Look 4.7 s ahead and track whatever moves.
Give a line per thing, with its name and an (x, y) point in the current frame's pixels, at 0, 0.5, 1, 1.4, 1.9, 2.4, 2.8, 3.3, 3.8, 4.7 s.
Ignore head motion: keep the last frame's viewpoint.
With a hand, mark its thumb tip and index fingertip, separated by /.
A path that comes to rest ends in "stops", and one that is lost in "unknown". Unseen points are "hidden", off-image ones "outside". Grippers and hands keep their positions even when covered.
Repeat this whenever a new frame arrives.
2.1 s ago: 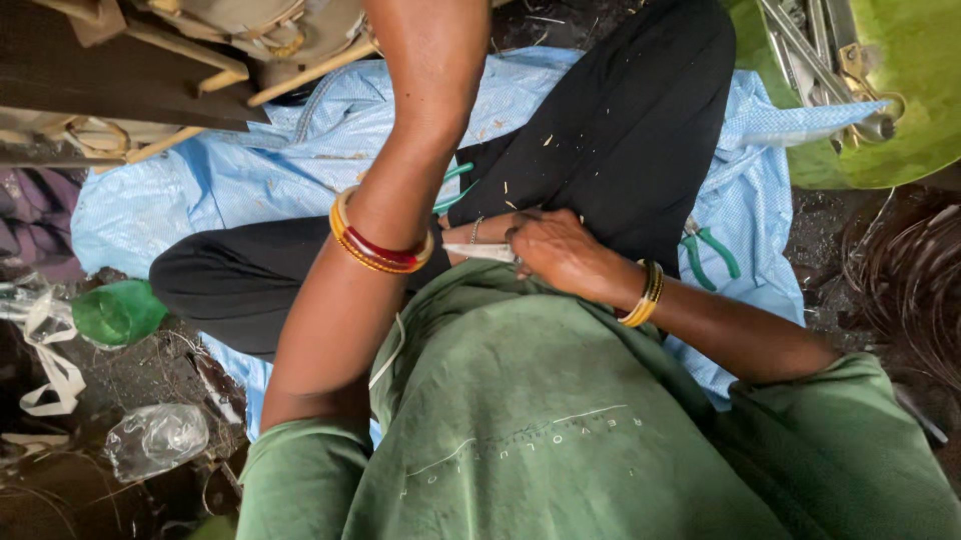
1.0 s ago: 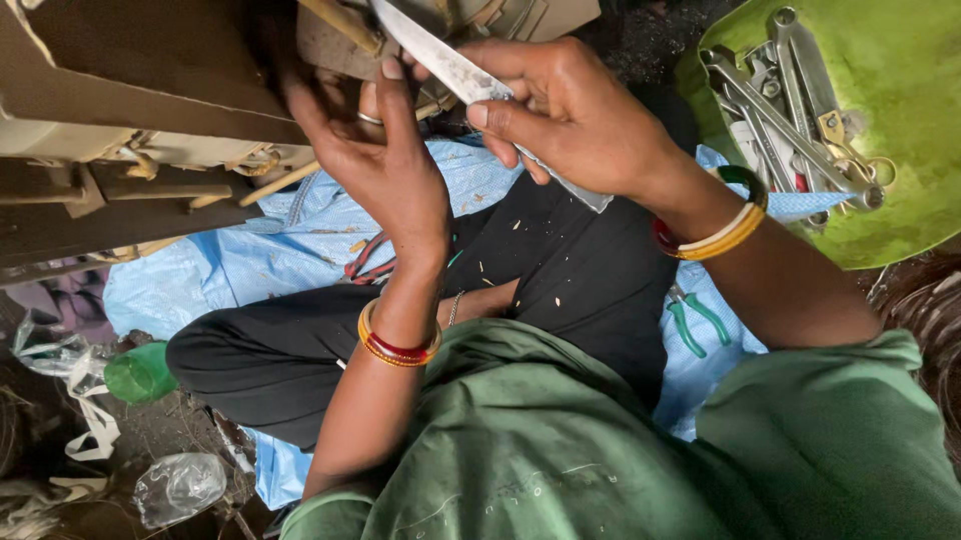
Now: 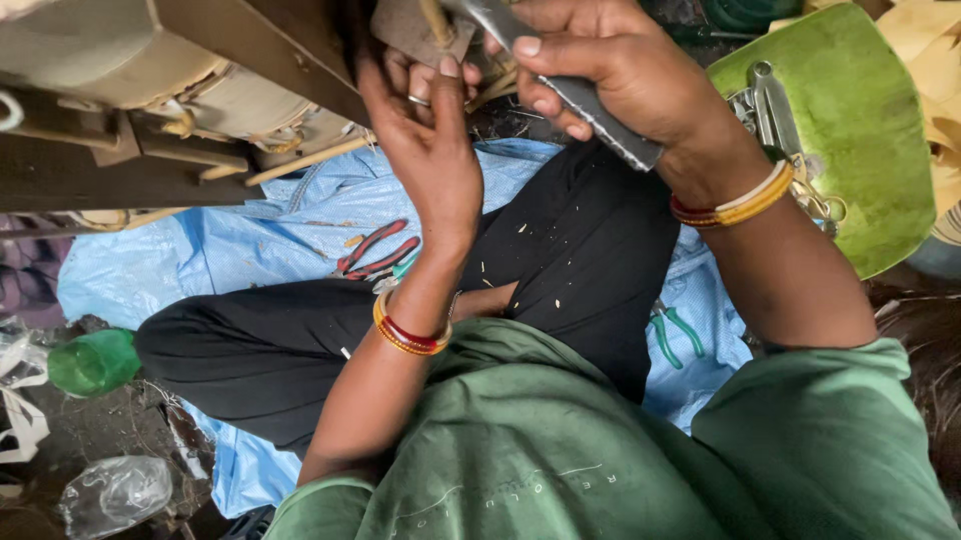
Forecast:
flat steel knife: (563, 78) (609, 73) (625, 46) (633, 46) (626, 37) (623, 54) (538, 224) (491, 232) stops
left hand: (450, 64)/(374, 19) (459, 15)/(481, 9) outside/(493, 42) (473, 0)/(476, 33) outside/(488, 33) outside outside (457, 49)/outside (483, 58)/outside (482, 73)/(441, 32)
right hand: (523, 44)/(492, 56) (560, 13)/(543, 39) outside/(566, 20) outside/(607, 27) outside/(559, 9) (593, 30)/(558, 31) (542, 239)/(525, 216) (471, 61)/outside (486, 57)/outside (498, 51)/(504, 18)

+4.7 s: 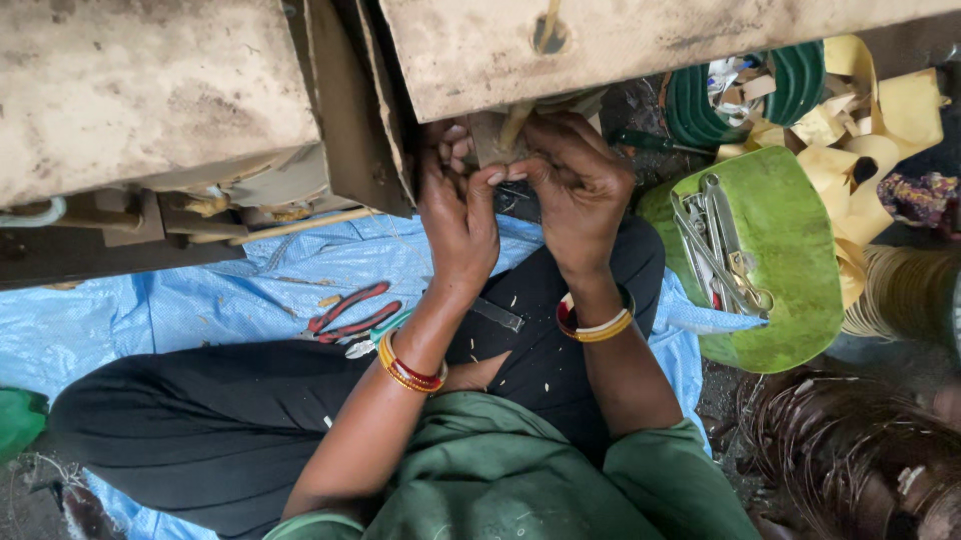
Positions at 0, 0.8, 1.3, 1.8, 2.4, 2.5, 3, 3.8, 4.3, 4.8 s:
flat steel knife: (490, 310) (490, 310) (490, 310) (490, 310) (490, 310) (490, 310) (490, 310) (454, 296) (461, 289) (402, 275)
thin metal lead wire: hidden (399, 209) (401, 205) (396, 207) (406, 212) (403, 210) (392, 206) (366, 231) (364, 237) (356, 251)
left hand: (489, 163)/(453, 123) (402, 184)/(394, 160) (397, 175)/(395, 164) (400, 171)/(397, 166) (406, 176)/(411, 172) (407, 175)/(409, 171) (422, 175)/(411, 155) (386, 222)/(384, 192) (390, 255)/(385, 216) (377, 276)/(377, 236)
right hand: (517, 155)/(525, 128) (504, 159)/(507, 138) (498, 158)/(497, 144) (498, 151)/(497, 144) (502, 156)/(504, 136) (496, 153)/(498, 137) (495, 150)/(491, 142) (461, 304)/(464, 290) (499, 286)/(486, 261) (423, 282)/(408, 254)

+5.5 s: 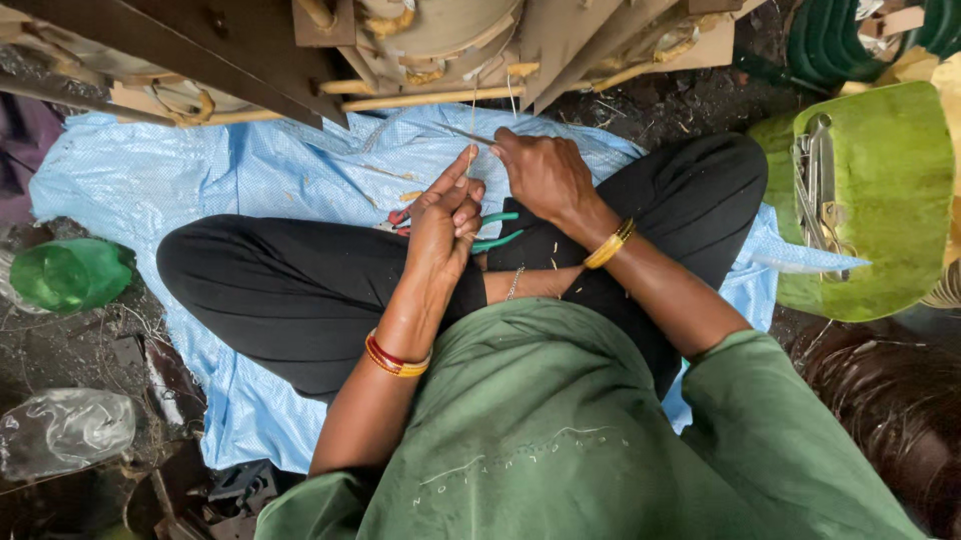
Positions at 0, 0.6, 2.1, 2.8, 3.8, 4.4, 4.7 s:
flat steel knife: (485, 141) (472, 195) (503, 285) (508, 185) (496, 194) stops
teal-handled wire cutters: (486, 233) (486, 233) (486, 233) (486, 233) (486, 229) (506, 214) (541, 264)
long white insulating sleeve: (423, 368) (423, 368) (423, 368) (423, 368) (389, 318) (411, 303) (429, 306)
thin metal lead wire: (473, 144) (467, 161) (456, 172) stops
left hand: (462, 180)/(468, 150) (451, 212)/(464, 195) (425, 196)/(448, 202) (325, 320)/(286, 292) (407, 257)/(415, 224) (432, 251)/(438, 203) (452, 266)/(464, 216)
right hand: (491, 160)/(497, 158) (486, 197)/(490, 189) (530, 274)/(534, 270) (522, 187)/(534, 183) (508, 224)/(511, 206) (510, 217)/(517, 201) (536, 275)/(545, 259)

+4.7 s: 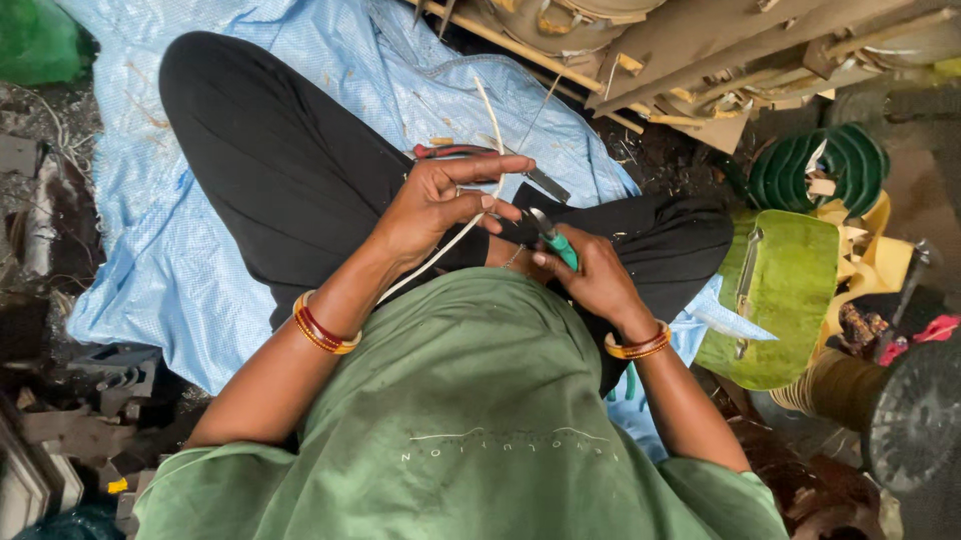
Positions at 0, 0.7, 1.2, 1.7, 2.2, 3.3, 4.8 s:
teal-handled wire cutters: (556, 240) (554, 266) (532, 279) (505, 223) stops
long white insulating sleeve: (470, 225) (507, 261) (489, 280) (448, 294) (488, 274) stops
short white sleeve piece: hidden hidden hidden (529, 239) (494, 249) (518, 188) (524, 180)
thin metal lead wire: (539, 114) (539, 114) (539, 114) (539, 114) (530, 140) (540, 118) (543, 114)
left hand: (488, 205)/(519, 164) (524, 250)/(556, 214) (506, 272)/(539, 231) (492, 261)/(510, 255) (509, 179)/(513, 174) (541, 110)/(540, 124) (538, 130)/(533, 141)
right hand: (537, 254)/(547, 244) (535, 276)/(535, 245) (524, 291)/(515, 254) (539, 219)/(531, 205) (498, 234)/(495, 222) (531, 147)/(539, 144) (523, 160)/(512, 159)

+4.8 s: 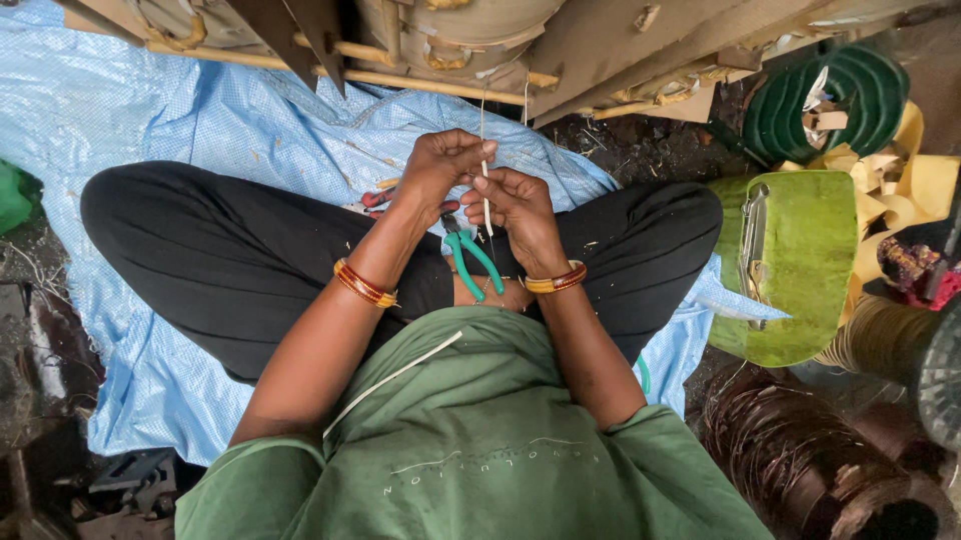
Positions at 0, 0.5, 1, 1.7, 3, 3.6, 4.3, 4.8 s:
short white sleeve piece: (486, 198) (489, 192) (476, 163) (479, 124) (499, 71) hidden hidden hidden
thin metal lead wire: (482, 135) (485, 132) (479, 154) (487, 176) (526, 99) (523, 103) (509, 97) (512, 95)
left hand: (490, 143)/(489, 153) (493, 139)/(497, 144) (482, 125)/(486, 134) (483, 126)/(487, 140) (519, 81)/(522, 74) (518, 79)/(519, 75) (496, 67)/(509, 74) (509, 98)/(491, 94)
right hand: (479, 180)/(469, 180) (488, 188)/(474, 186) (481, 198)/(467, 198) (485, 198)/(483, 204) (580, 128)/(564, 122) (593, 111)/(574, 114) (607, 86)/(597, 83) (597, 85)/(588, 80)

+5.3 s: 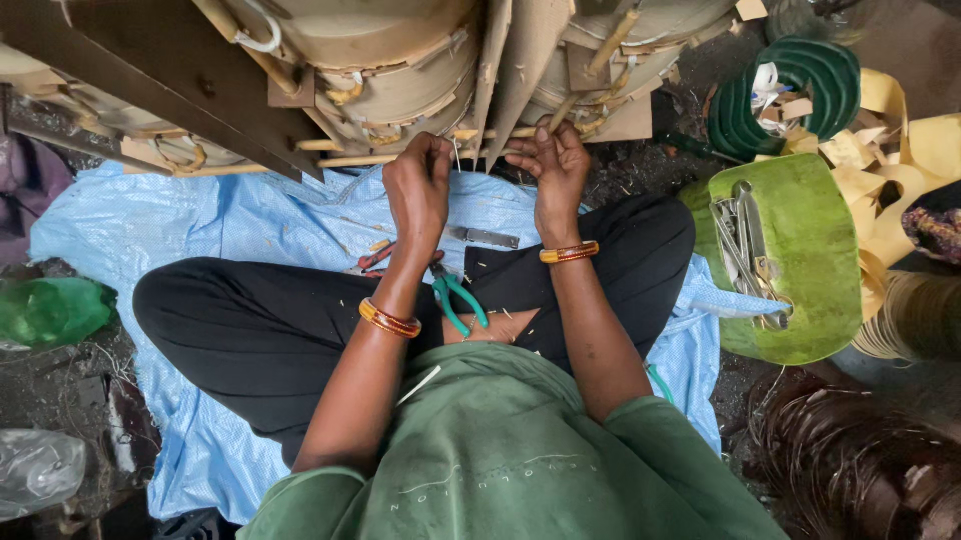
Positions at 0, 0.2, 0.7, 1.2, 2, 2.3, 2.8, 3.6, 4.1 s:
thin metal lead wire: (455, 153) (456, 152) (452, 151) (445, 183) (453, 163) (450, 146) (453, 184) (444, 145) (441, 147)
left hand: (445, 147)/(442, 147) (448, 143)/(444, 141) (451, 152)/(447, 153) (450, 144)/(457, 149) (452, 143)/(467, 170) (454, 151)/(437, 145) (448, 140)/(458, 148) (444, 149)/(437, 156) (449, 150)/(438, 152)

